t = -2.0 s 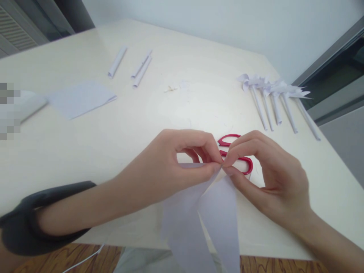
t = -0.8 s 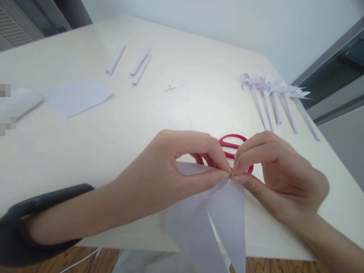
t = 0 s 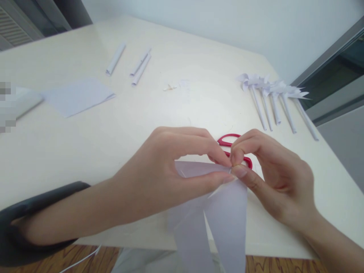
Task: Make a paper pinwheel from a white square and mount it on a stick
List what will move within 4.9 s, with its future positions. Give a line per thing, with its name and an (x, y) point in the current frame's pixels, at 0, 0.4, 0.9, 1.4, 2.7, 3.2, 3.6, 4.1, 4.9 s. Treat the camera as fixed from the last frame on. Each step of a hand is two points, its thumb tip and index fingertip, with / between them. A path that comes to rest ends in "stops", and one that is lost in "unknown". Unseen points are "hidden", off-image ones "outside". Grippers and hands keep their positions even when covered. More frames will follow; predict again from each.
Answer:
white paper square with diagonal slits: (205, 209) (198, 200) (202, 209) (204, 217) (199, 205) (201, 200) (213, 200) (214, 201) (236, 238)
left hand: (225, 174)/(232, 175) (220, 168)/(227, 172) (221, 171)/(221, 176) (220, 172)/(220, 181) (207, 164)/(220, 170) (208, 162)/(211, 172) (209, 162)/(216, 169) (216, 165)/(221, 171) (229, 185)/(233, 193)
right hand: (232, 166)/(231, 168) (230, 169)/(229, 169) (229, 169)/(227, 169) (225, 178)/(227, 174) (228, 169)/(227, 171) (227, 171)/(233, 175) (229, 168)/(229, 172) (230, 168)/(231, 172) (239, 188)/(247, 191)

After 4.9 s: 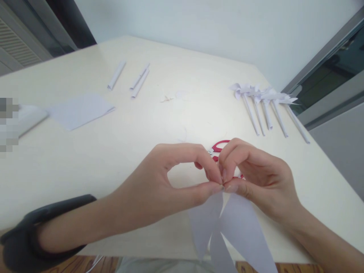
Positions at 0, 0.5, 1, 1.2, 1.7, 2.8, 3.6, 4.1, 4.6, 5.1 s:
white paper square with diagonal slits: (218, 226) (218, 225) (220, 228) (216, 224) (211, 217) (214, 224) (198, 206) (185, 208) (199, 208) (193, 211)
left hand: (215, 183)/(217, 189) (214, 179)/(219, 186) (210, 179)/(221, 181) (213, 177)/(213, 173) (209, 178)/(203, 174) (216, 175)/(213, 169) (210, 172)/(212, 177) (214, 168)/(213, 173) (219, 170)/(215, 174) (214, 168)/(220, 174)
right hand: (222, 185)/(227, 186) (219, 184)/(226, 181) (222, 181)/(228, 180) (220, 182)/(222, 178) (220, 183)/(220, 175) (223, 172)/(224, 178) (217, 169)/(222, 174) (219, 167)/(220, 167) (218, 170)/(220, 173) (219, 172)/(223, 176)

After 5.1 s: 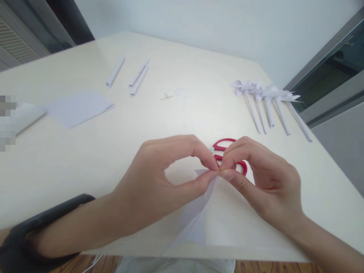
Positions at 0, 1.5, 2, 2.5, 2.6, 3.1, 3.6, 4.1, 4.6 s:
white paper square with diagonal slits: (193, 215) (192, 212) (194, 220) (193, 220) (194, 219) (190, 215) (217, 209) (207, 205) (196, 193)
left hand: (216, 168)/(221, 175) (212, 170)/(220, 176) (207, 168)/(214, 173) (204, 168)/(211, 173) (204, 166)/(210, 171) (207, 162)/(214, 165) (211, 158)/(218, 163) (207, 151)/(212, 154) (210, 155)/(211, 158)
right hand: (221, 173)/(225, 177) (224, 174)/(225, 171) (222, 174)/(224, 179) (217, 175)/(220, 180) (220, 174)/(221, 176) (224, 193)/(220, 185) (239, 176)/(237, 183) (244, 201)/(228, 214) (219, 210)/(195, 207)

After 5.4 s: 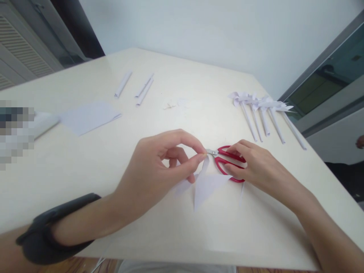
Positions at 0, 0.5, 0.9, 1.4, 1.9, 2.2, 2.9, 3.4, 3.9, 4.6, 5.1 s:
white paper square with diagonal slits: (198, 183) (195, 179) (196, 181) (195, 180) (196, 179) (195, 179) (196, 185) (194, 185) (192, 183) (187, 181) (183, 187)
red-handled scissors: (221, 157) (231, 162) (225, 165) (225, 163) (224, 164) (224, 166) (235, 157) (230, 145) (226, 151) (224, 157) (230, 157)
left hand: (203, 156)/(203, 159) (199, 152)/(201, 150) (198, 161)/(202, 155) (194, 160)/(200, 154) (199, 154)/(201, 153) (199, 156)/(202, 153) (203, 150)/(201, 154) (207, 148)/(203, 153) (207, 148)/(203, 151) (203, 143)/(196, 146) (203, 145)/(198, 145)
right hand: (228, 163)/(228, 158) (221, 172)/(235, 158) (215, 174)/(232, 158) (215, 172)/(234, 160) (213, 174)/(234, 162) (213, 173)/(233, 164) (220, 164)/(240, 159) (230, 151)/(235, 146) (227, 153)/(229, 150) (224, 155)/(223, 148) (209, 190)/(203, 157)

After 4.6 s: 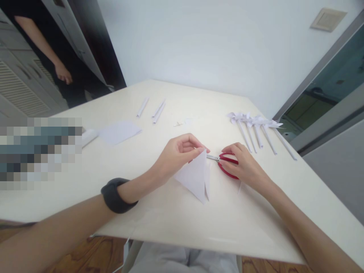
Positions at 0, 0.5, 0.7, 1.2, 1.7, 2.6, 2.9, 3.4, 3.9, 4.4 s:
white paper square with diagonal slits: (195, 175) (193, 175) (196, 172) (206, 181) (210, 196) (212, 199) (212, 199) (204, 184) (209, 167) (211, 185)
left hand: (206, 148)/(201, 151) (206, 148)/(203, 149) (206, 151)/(205, 151) (211, 159)/(209, 156) (216, 164)/(213, 162) (215, 163)/(212, 163) (211, 162)/(212, 160) (208, 161)/(209, 157) (205, 158)/(202, 145) (213, 177)/(215, 170)
right hand: (223, 161)/(222, 156) (211, 180)/(206, 159) (215, 175)/(209, 155) (210, 182)/(211, 164) (210, 181)/(214, 181) (209, 181)/(214, 182) (208, 180)/(212, 183) (215, 191)/(210, 173) (223, 163)/(223, 163) (222, 163)/(221, 168)

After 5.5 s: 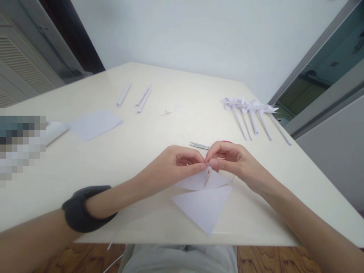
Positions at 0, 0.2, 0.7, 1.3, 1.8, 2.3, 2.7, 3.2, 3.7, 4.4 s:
left hand: (209, 166)/(208, 177) (209, 166)/(205, 179) (209, 167)/(207, 180) (209, 167)/(209, 176) (205, 164)/(205, 173) (203, 165)/(203, 174) (201, 168)/(201, 176) (200, 168)/(199, 176) (205, 167)/(203, 176) (207, 168)/(204, 177)
right hand: (208, 163)/(209, 166) (208, 169)/(210, 167) (208, 171)/(211, 168) (208, 166)/(211, 168) (207, 164)/(209, 167) (207, 164)/(208, 167) (206, 166)/(208, 169) (205, 166)/(207, 168) (209, 162)/(209, 168) (210, 162)/(210, 168)

